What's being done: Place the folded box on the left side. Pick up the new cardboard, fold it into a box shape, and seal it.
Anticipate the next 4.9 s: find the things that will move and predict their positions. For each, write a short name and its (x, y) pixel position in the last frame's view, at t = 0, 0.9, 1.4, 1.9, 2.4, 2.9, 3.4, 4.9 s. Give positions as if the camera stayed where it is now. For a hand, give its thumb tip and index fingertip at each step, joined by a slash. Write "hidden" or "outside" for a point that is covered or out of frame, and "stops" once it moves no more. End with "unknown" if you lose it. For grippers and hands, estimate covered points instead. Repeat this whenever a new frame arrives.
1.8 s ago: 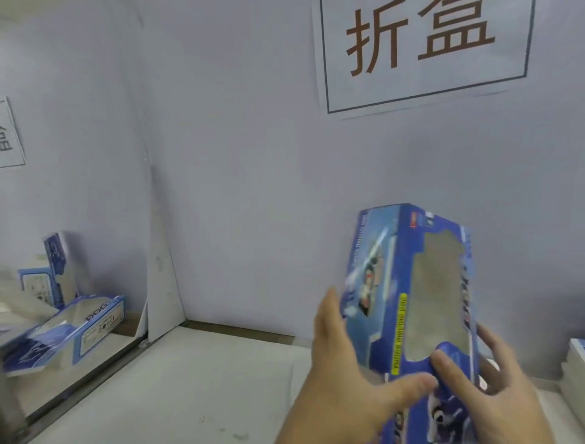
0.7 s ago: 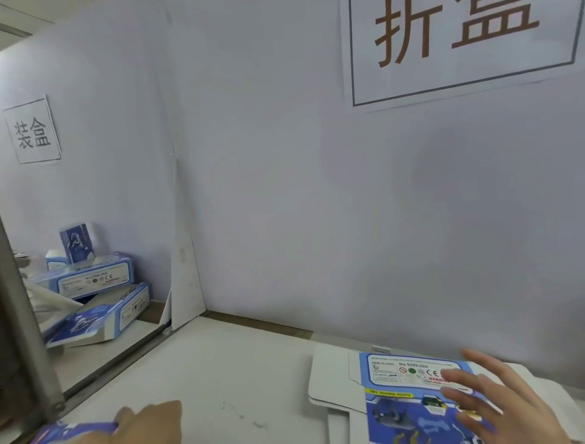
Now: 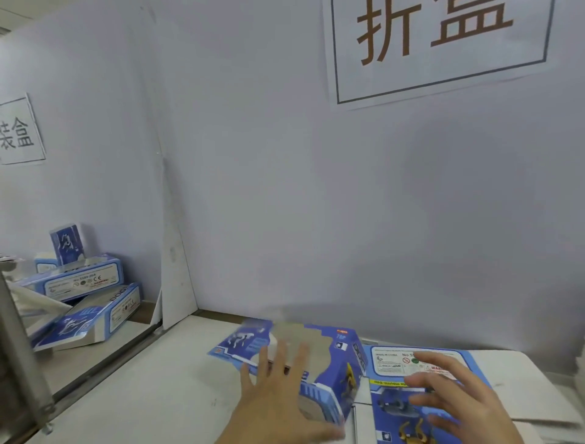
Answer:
blue folded toy dog box: (302, 362) (396, 317) (27, 232) hidden hidden hidden hidden hidden
blue toy dog carton with window: (416, 395) (416, 395) (416, 395) (437, 406) (437, 384) (451, 318) (554, 281) hidden
left hand: (342, 414)/(305, 328) (389, 346)/(364, 327) (264, 270)/(261, 267) outside/(412, 385) outside/(427, 361) (395, 332)/(402, 330) (428, 307)/(448, 292) unknown

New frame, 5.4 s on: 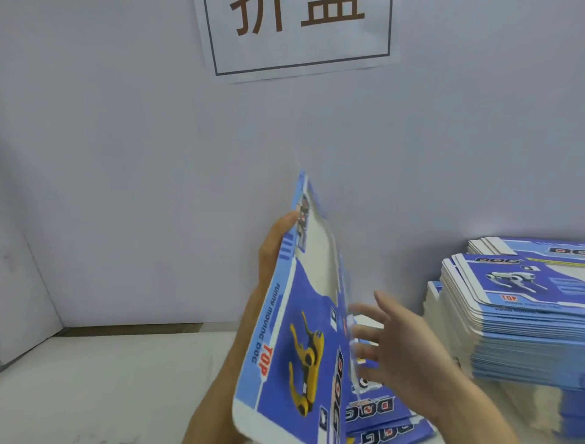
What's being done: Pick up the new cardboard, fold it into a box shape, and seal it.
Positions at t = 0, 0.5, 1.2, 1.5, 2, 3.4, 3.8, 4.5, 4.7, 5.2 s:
blue toy dog carton with window: hidden (332, 289) (310, 275) (320, 277) (315, 276) (331, 309) (323, 313) (322, 310) (318, 310) (346, 302)
right hand: (367, 294)/(339, 313) (386, 279)/(384, 275) (342, 279)/(373, 234) (356, 280)/(395, 241) (342, 281)/(381, 233) (347, 300)/(355, 221) (339, 328)/(340, 242) (327, 312)/(349, 229) (329, 311)/(343, 229) (349, 297)/(348, 245)

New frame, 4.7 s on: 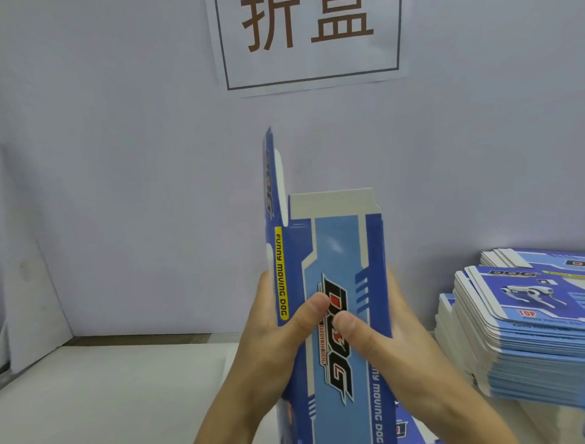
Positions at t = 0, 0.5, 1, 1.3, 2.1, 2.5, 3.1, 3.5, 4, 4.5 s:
blue toy dog carton with window: (333, 325) (361, 317) (361, 308) (347, 293) (337, 325) (343, 328) (342, 347) (339, 349) (352, 342) (348, 297)
left hand: (330, 294)/(310, 267) (328, 270)/(312, 238) (336, 273)/(344, 256) (343, 253)/(339, 222) (329, 312)/(295, 236) (336, 280)/(309, 222) (324, 257)/(287, 211) (298, 249)/(303, 250) (338, 273)/(332, 236) (393, 304)/(375, 244)
right hand: (345, 328)/(355, 242) (364, 312)/(361, 258) (349, 306)/(393, 242) (315, 312)/(391, 222) (423, 348)/(364, 268) (371, 287)/(366, 242) (359, 294)/(392, 209) (350, 297)/(381, 221) (422, 256)/(404, 206) (424, 278)/(404, 277)

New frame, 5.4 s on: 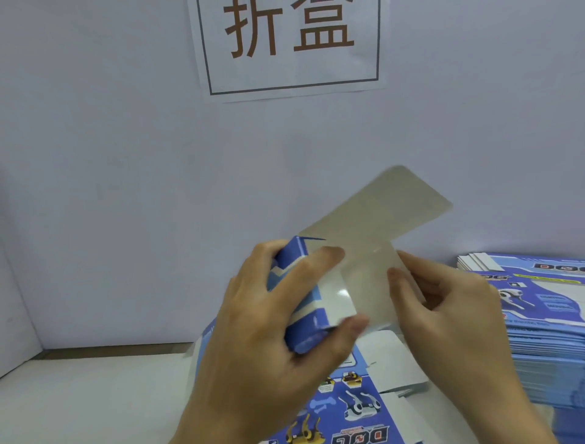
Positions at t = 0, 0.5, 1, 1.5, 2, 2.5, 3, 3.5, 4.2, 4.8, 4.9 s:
blue toy dog carton with window: (324, 298) (322, 332) (328, 339) (325, 350) (315, 346) (312, 341) (313, 338) (314, 342) (320, 342) stops
left hand: (370, 307)/(349, 251) (299, 250)/(297, 215) (269, 260)/(305, 254) (278, 279)/(253, 199) (257, 274)/(276, 255) (288, 291)/(291, 262) (302, 296)/(278, 247) (282, 256)/(288, 252) (291, 289)/(300, 273) (289, 285)/(295, 261) (285, 281)/(295, 261)

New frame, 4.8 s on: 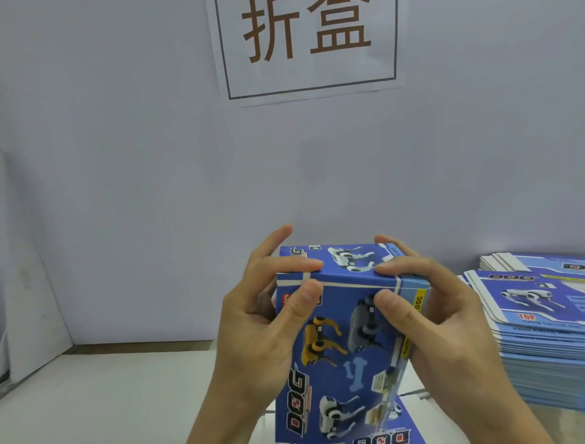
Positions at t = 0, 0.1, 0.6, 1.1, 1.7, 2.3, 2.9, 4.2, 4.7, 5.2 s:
blue toy dog carton with window: (347, 341) (346, 343) (343, 347) (350, 356) (343, 347) (304, 240) (343, 340) (351, 404) (346, 398) (343, 401)
left hand: (317, 283)/(320, 260) (313, 280)/(320, 261) (304, 282)/(313, 268) (314, 278)/(317, 256) (337, 296)/(306, 232) (254, 273)/(263, 271) (286, 280)/(264, 248) (295, 305)/(303, 289) (301, 307)/(308, 301) (318, 336)/(320, 311)
right hand: (393, 301)/(374, 270) (389, 295)/(373, 272) (386, 292)/(377, 275) (388, 283)/(385, 260) (379, 269)/(391, 237) (363, 287)/(383, 268) (356, 333)/(378, 283) (379, 302)/(369, 299) (366, 330)/(355, 301) (370, 354)/(350, 303)

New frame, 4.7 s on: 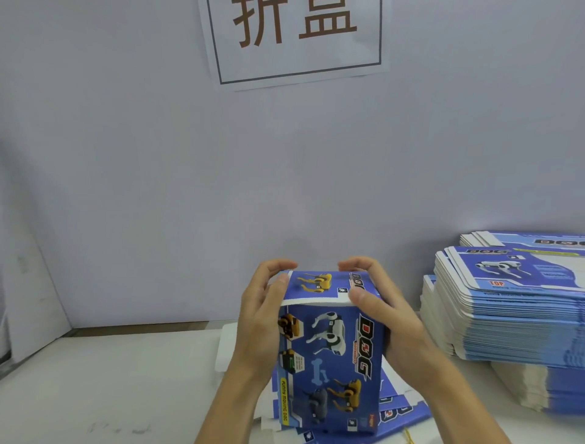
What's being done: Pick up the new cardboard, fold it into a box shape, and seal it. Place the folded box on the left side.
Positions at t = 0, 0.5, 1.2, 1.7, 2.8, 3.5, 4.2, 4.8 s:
blue toy dog carton with window: (331, 352) (327, 353) (350, 360) (357, 376) (357, 337) outside (25, 381) (25, 381)
flat blue toy dog carton blank: (388, 385) (388, 385) (388, 385) (388, 385) (388, 385) (388, 385) (339, 317) (376, 290)
left hand: (290, 275)/(297, 271) (305, 299)/(308, 279) (264, 253)/(281, 260) (305, 272)/(304, 254) (310, 356)/(316, 288) (284, 317)/(277, 293) (322, 325)/(315, 346) (357, 299)/(362, 285)
right hand: (348, 292)/(340, 270) (350, 307)/(335, 271) (380, 243)/(329, 277) (354, 261)/(344, 255) (451, 237)/(457, 225) (414, 277)/(397, 259) (399, 285)/(386, 271) (388, 280)/(384, 279)

